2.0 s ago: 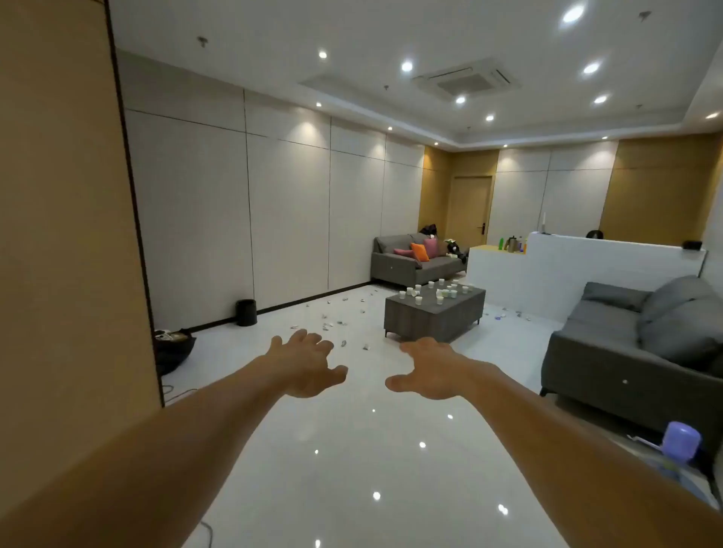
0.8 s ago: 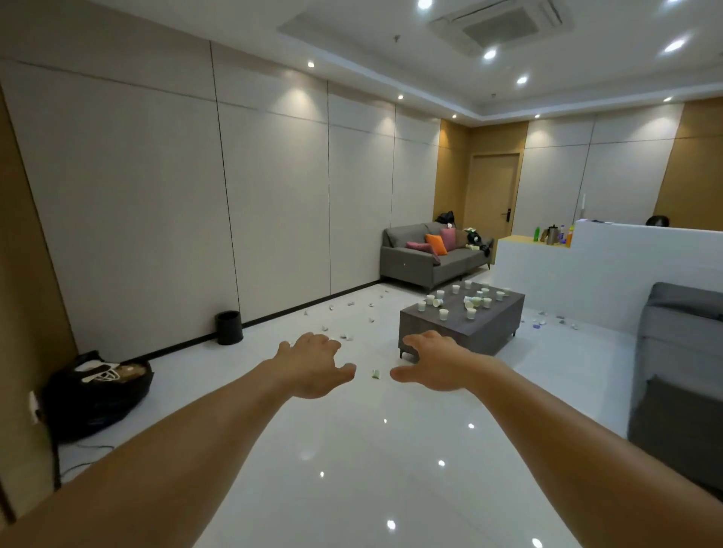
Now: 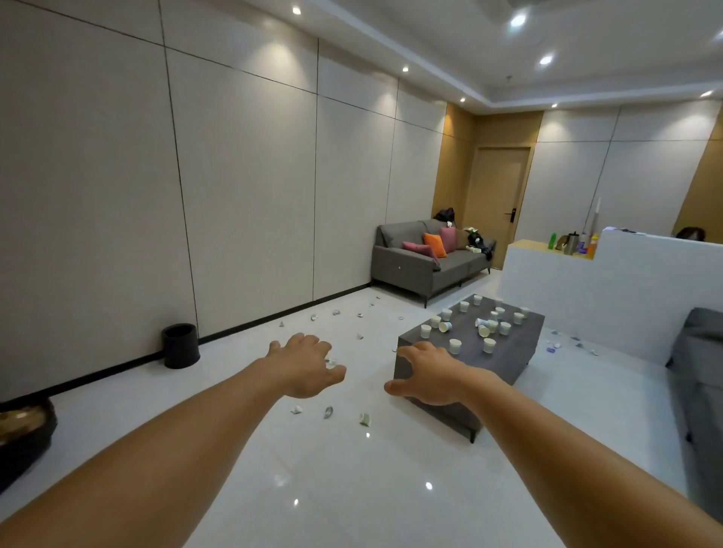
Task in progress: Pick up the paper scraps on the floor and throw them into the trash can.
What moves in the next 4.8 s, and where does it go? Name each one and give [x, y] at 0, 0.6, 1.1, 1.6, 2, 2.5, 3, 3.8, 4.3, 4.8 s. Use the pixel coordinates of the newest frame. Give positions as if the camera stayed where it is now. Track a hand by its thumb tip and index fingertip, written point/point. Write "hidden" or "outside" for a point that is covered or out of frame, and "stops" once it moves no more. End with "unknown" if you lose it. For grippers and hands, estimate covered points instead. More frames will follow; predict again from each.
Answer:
crushed green paper cup: [365, 419] [365, 419] [365, 419] [365, 419] [365, 419] [365, 419] [356, 416] [314, 394] [310, 414] [290, 361]
small crushed blue-white paper cup: [329, 412] [329, 412] [329, 412] [329, 412] [329, 412] [329, 412] [329, 412] [329, 412] [327, 417] [310, 362]
left hand: [342, 366]/[328, 344] [353, 286]/[341, 282] [352, 261]/[344, 258] [353, 275]/[345, 276] [351, 325]/[345, 329] [347, 397]/[343, 402] [351, 403]/[346, 409] [317, 391]/[312, 393] [314, 411]/[308, 414] [294, 358]/[286, 360]
right hand: [383, 385]/[396, 347] [382, 292]/[388, 278] [364, 267]/[368, 258] [360, 279]/[361, 275] [361, 326]/[362, 323] [362, 409]/[364, 402] [355, 419]/[357, 410] [331, 393]/[326, 385] [327, 416]/[326, 415] [309, 362]/[306, 360]

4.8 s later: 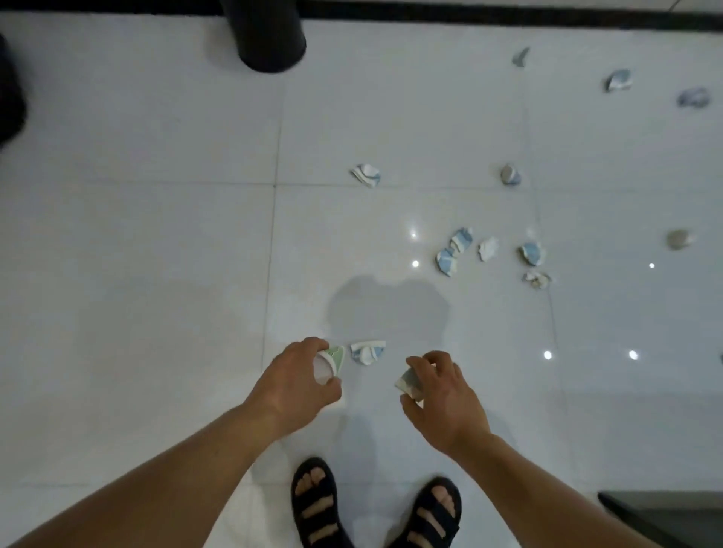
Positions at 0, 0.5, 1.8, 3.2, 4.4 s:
crushed green paper cup: [329, 362] outside outside outside hidden
small crushed blue-white paper cup: [409, 384] [33, 153] outside hidden hidden
right hand: [402, 394]/[407, 358] outside/[38, 54] outside outside [352, 130]/[383, 132]

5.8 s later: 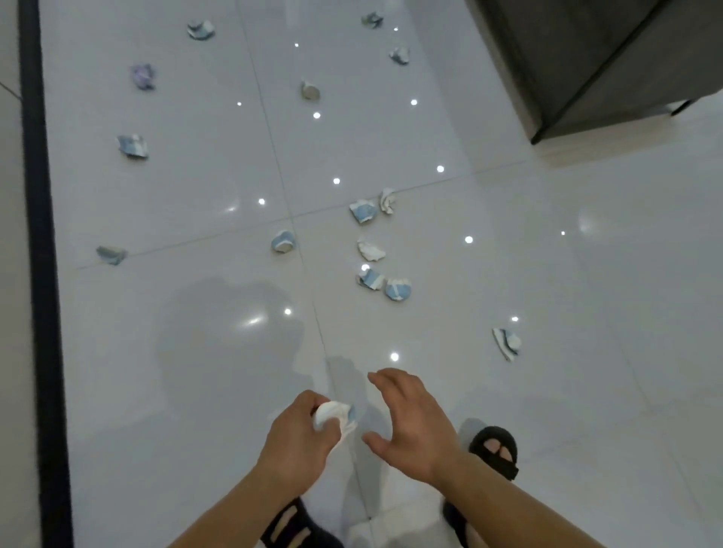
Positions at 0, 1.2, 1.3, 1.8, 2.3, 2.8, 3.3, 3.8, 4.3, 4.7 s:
crumpled white-blue paper cup: [334, 418] [441, 346] [440, 347] [432, 300] [358, 405] outside outside outside hidden hidden
flattened white-blue paper cup: [507, 342] [499, 345] [496, 349] [503, 292] [532, 328] hidden outside outside hidden hidden
left hand: [335, 415]/[333, 409] [454, 340]/[452, 335] [452, 340]/[451, 335] [449, 292]/[446, 289] [405, 459]/[376, 444] unknown
right hand: [360, 431]/[368, 369] [505, 357]/[504, 334] [501, 360]/[500, 338] [500, 308]/[498, 269] [557, 396]/[491, 272] unknown

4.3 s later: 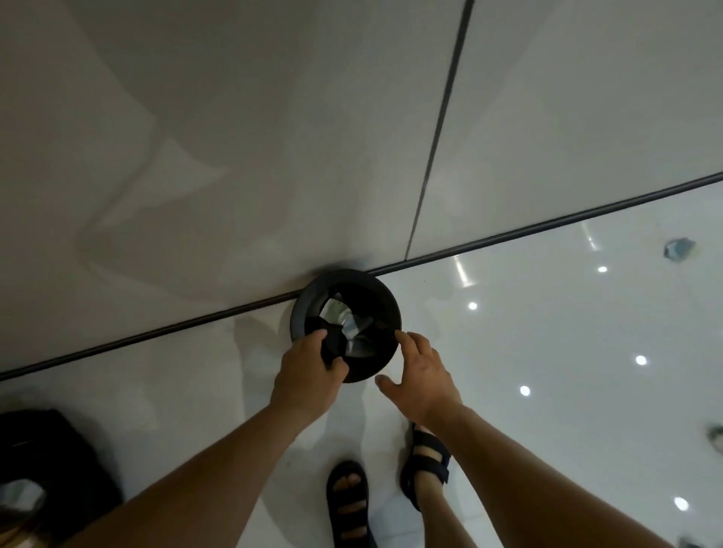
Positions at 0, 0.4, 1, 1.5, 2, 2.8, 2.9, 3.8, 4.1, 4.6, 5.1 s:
crushed blue-white paper cup: outside outside outside outside outside outside outside [713, 533] outside outside outside
left hand: [340, 357]/[325, 327] [439, 416]/[421, 362] outside outside outside outside outside [716, 535]/[709, 529] outside outside outside
right hand: [373, 372]/[396, 325] [458, 446]/[503, 394] outside outside outside outside outside outside outside outside unknown

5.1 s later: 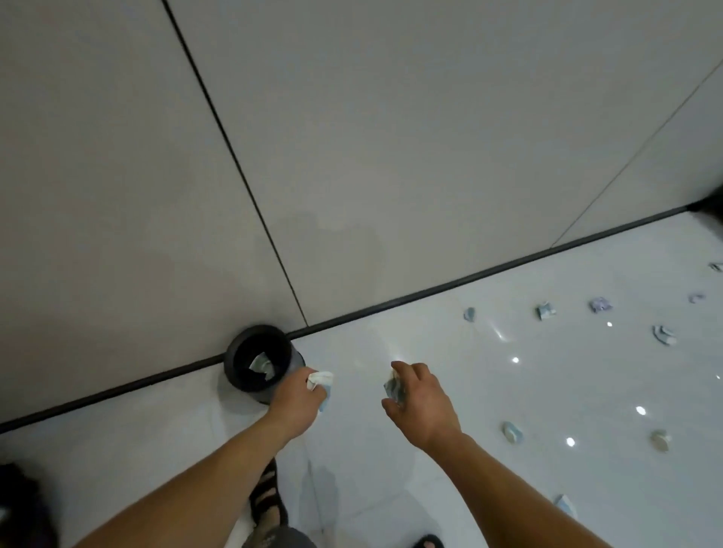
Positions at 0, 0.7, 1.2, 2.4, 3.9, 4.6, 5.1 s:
crushed blue-white paper cup: [321, 384] [210, 347] hidden hidden hidden hidden hidden
crushed blue-white paper cup: [395, 388] [244, 355] hidden hidden hidden hidden hidden
crumpled white tissue: hidden hidden hidden hidden [525, 512] [554, 496] [563, 476]
left hand: [318, 388]/[321, 382] [212, 352]/[211, 350] [221, 352]/[219, 349] outside/[610, 485] [533, 502]/[525, 486] [556, 497]/[554, 499] [564, 477]/[561, 478]
right hand: [383, 395]/[393, 358] [234, 363]/[248, 342] [244, 353]/[267, 332] outside [527, 522]/[533, 513] [575, 534]/[602, 524] [586, 536]/[589, 527]

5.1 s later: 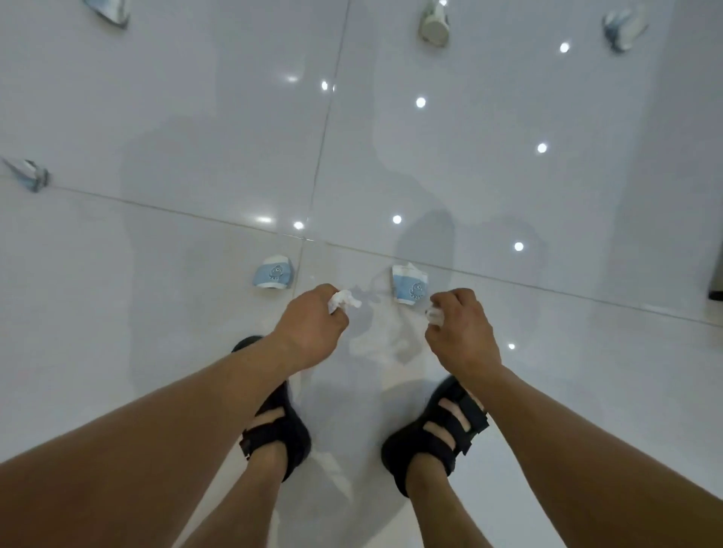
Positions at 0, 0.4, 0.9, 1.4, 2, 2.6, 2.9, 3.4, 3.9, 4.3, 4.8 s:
crumpled white tissue: [343, 301] [107, 311] hidden hidden hidden outside outside hidden hidden hidden hidden
crumpled stained off-white tissue: [435, 315] [308, 317] hidden hidden hidden outside outside hidden hidden hidden hidden
left hand: [340, 308]/[343, 307] [46, 341]/[79, 335] unknown
right hand: [437, 324]/[434, 299] [306, 345]/[291, 268] unknown

